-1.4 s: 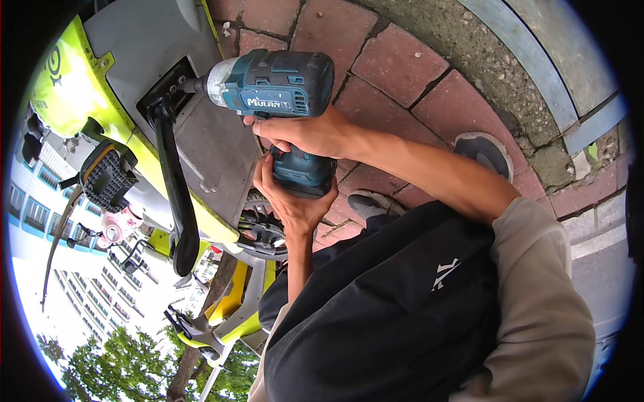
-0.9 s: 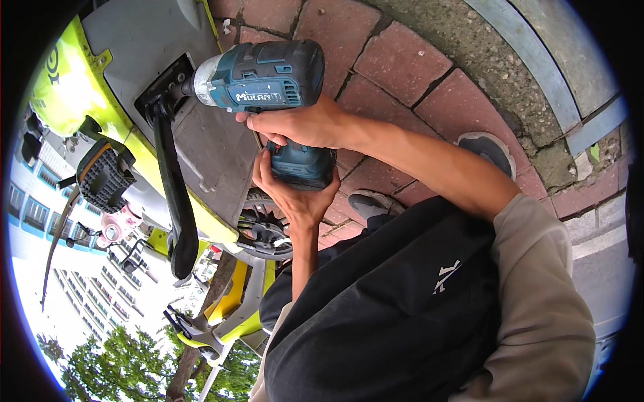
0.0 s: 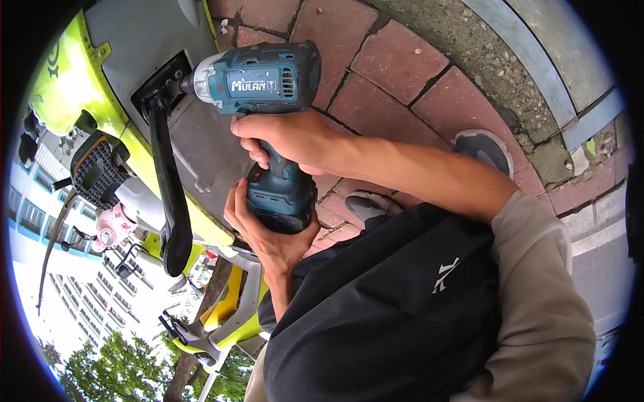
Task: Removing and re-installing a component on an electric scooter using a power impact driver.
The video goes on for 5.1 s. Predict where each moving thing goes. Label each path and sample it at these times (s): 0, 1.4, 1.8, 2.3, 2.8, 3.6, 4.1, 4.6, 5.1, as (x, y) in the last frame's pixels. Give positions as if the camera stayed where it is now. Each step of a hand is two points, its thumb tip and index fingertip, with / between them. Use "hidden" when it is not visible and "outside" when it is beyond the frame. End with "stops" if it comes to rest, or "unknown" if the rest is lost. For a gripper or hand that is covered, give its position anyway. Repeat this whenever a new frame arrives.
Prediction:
teal cordless impact driver: (267, 111) (308, 95) (508, 113) hidden hidden hidden hidden hidden hidden
left hand: (307, 209)/(242, 180) (335, 184)/(281, 153) (437, 180)/(405, 123) (511, 134)/(506, 55) unknown
right hand: (234, 132)/(234, 135) (277, 104)/(271, 104) (480, 114)/(454, 53) unknown

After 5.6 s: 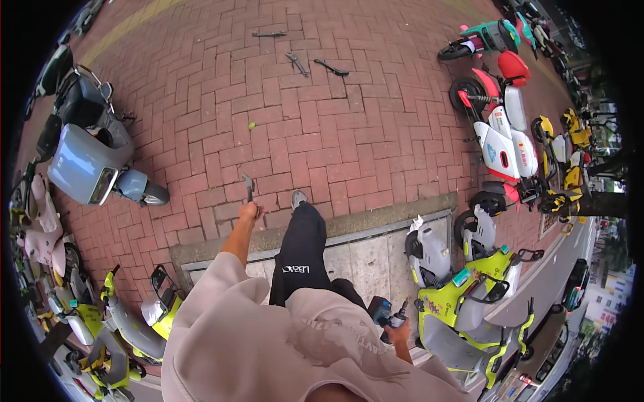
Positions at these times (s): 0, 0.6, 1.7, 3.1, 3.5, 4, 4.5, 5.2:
teal cordless impact driver: (388, 316) (361, 146) (315, 87) stops
metal wrench: (249, 189) (298, 63) (298, 63) hidden hidden hidden hidden hidden
left hand: (255, 199)/(260, 204) (274, 151)/(269, 152) (292, 149)/(291, 151) (94, 309)/(89, 285) (73, 321)/(65, 303) (79, 319)/(81, 319) (64, 319)/(65, 316) (98, 304)/(102, 309)
right hand: (385, 326)/(403, 319) (364, 145)/(371, 137) (316, 89)/(321, 80) (25, 257)/(32, 268) (69, 250)/(69, 250) (49, 252)/(49, 250) (39, 264)/(40, 264) (71, 276)/(73, 274)

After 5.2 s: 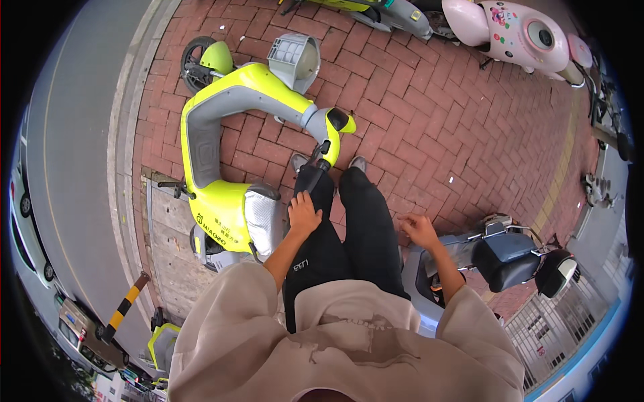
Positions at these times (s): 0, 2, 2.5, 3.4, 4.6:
lime-yellow and grey electric scooter: (209, 186) (155, 225) (146, 224) (158, 205) (158, 205)
left hand: (319, 210)/(307, 195) (107, 274)/(101, 271) (281, 298)/(277, 296) (240, 355)/(241, 353) (157, 350)/(158, 350)
right hand: (403, 222)/(400, 218) (99, 227)/(96, 212) (58, 231)/(60, 221) (119, 229)/(118, 213) (153, 337)/(155, 335)

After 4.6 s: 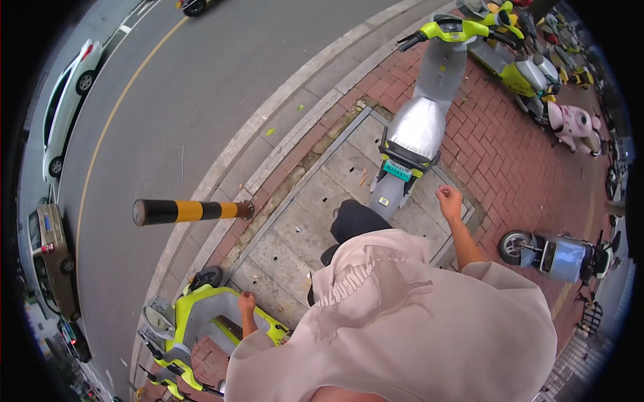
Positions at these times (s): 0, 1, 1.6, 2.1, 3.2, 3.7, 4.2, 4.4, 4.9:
lime-yellow and grey electric scooter: (428, 111) (420, 123) (417, 130) (390, 141) (368, 133) (368, 148) (394, 234) (407, 267) (406, 287)
left hand: (252, 292)/(249, 294) (408, 57)/(405, 57) (408, 31)/(404, 28) (465, 62)/(464, 59) (480, 104)/(482, 104) (486, 144)/(488, 145) (500, 280)/(501, 284) (494, 328)/(497, 339) (489, 360)/(484, 370)
right hand: (437, 190)/(439, 189) (408, 183)/(406, 184) (322, 109)/(323, 114) (325, 34)/(325, 38) (344, 19)/(346, 20) (332, 41)/(327, 40) (367, 111)/(368, 112) (378, 171)/(377, 167) (390, 190)/(391, 178)

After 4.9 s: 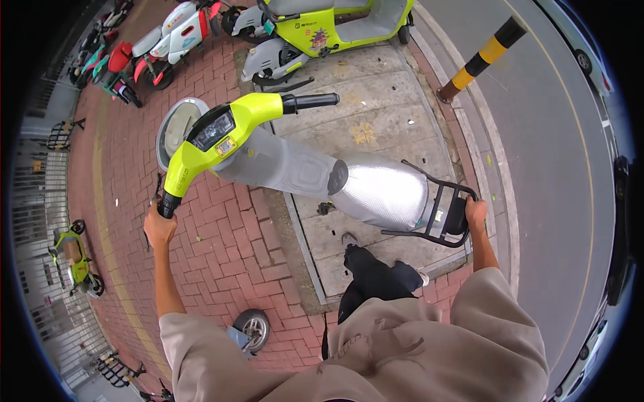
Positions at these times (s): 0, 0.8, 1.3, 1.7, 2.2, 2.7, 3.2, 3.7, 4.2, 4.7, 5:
lime-yellow and grey electric scooter: (317, 176) (330, 198) (356, 211) (389, 219) (407, 176) (399, 113) (386, 111) (387, 131) (384, 159) (383, 149) (383, 149)
left hand: (170, 214)/(160, 198) (240, 270)/(225, 259) (241, 206)/(238, 182) (337, 63)/(372, 55) (353, 45)/(373, 31) (354, 39)/(350, 30) (319, 58)/(317, 46) (362, 56)/(362, 46) (401, 64)/(411, 55) (357, 151)/(369, 149) (233, 151)/(242, 152)
right hand: (469, 196)/(475, 205) (427, 322)/(425, 322) (363, 372)/(357, 355) (398, 354)/(389, 338) (399, 323)/(392, 307) (409, 245)/(401, 226) (364, 240)/(361, 230) (266, 197)/(273, 187) (260, 210)/(270, 200) (165, 151)/(168, 148) (161, 123)/(165, 121)

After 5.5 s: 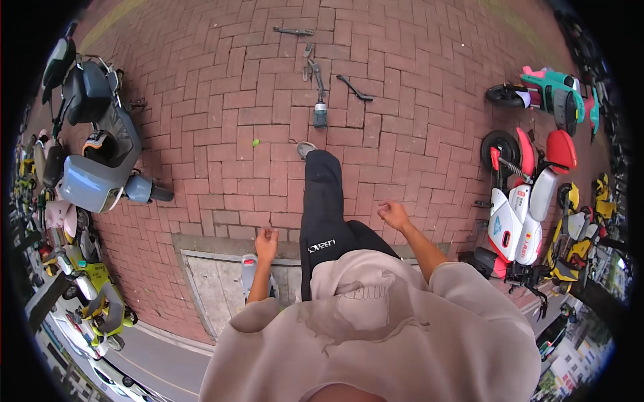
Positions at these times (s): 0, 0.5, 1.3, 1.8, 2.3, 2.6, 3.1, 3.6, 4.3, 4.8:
teal cordless impact driver: (320, 114) (320, 114) (322, 112) (280, 163) (248, 282) (256, 300) (214, 323) (148, 331) (130, 244) (131, 234)
black metal kickstand: (354, 88) (354, 88) (356, 88) (410, 66) (255, 141) (176, 203) (118, 267) (142, 272) (150, 230) hidden
left hand: (274, 229)/(272, 230) (330, 117)/(314, 111) (329, 119)/(316, 110) (287, 170)/(271, 173) (251, 287)/(244, 294) (255, 305)/(252, 312) (208, 325)/(212, 331) (148, 334)/(145, 335) (129, 251)/(125, 247) (130, 239)/(126, 236)
right hand: (380, 213)/(381, 208) (369, 104)/(370, 100) (346, 86)/(349, 84) (412, 71)/(410, 72) (284, 86)/(282, 87) (184, 186)/(186, 184) (118, 263)/(118, 263) (141, 270)/(141, 268) (150, 233)/(150, 228) (147, 261)/(149, 254)

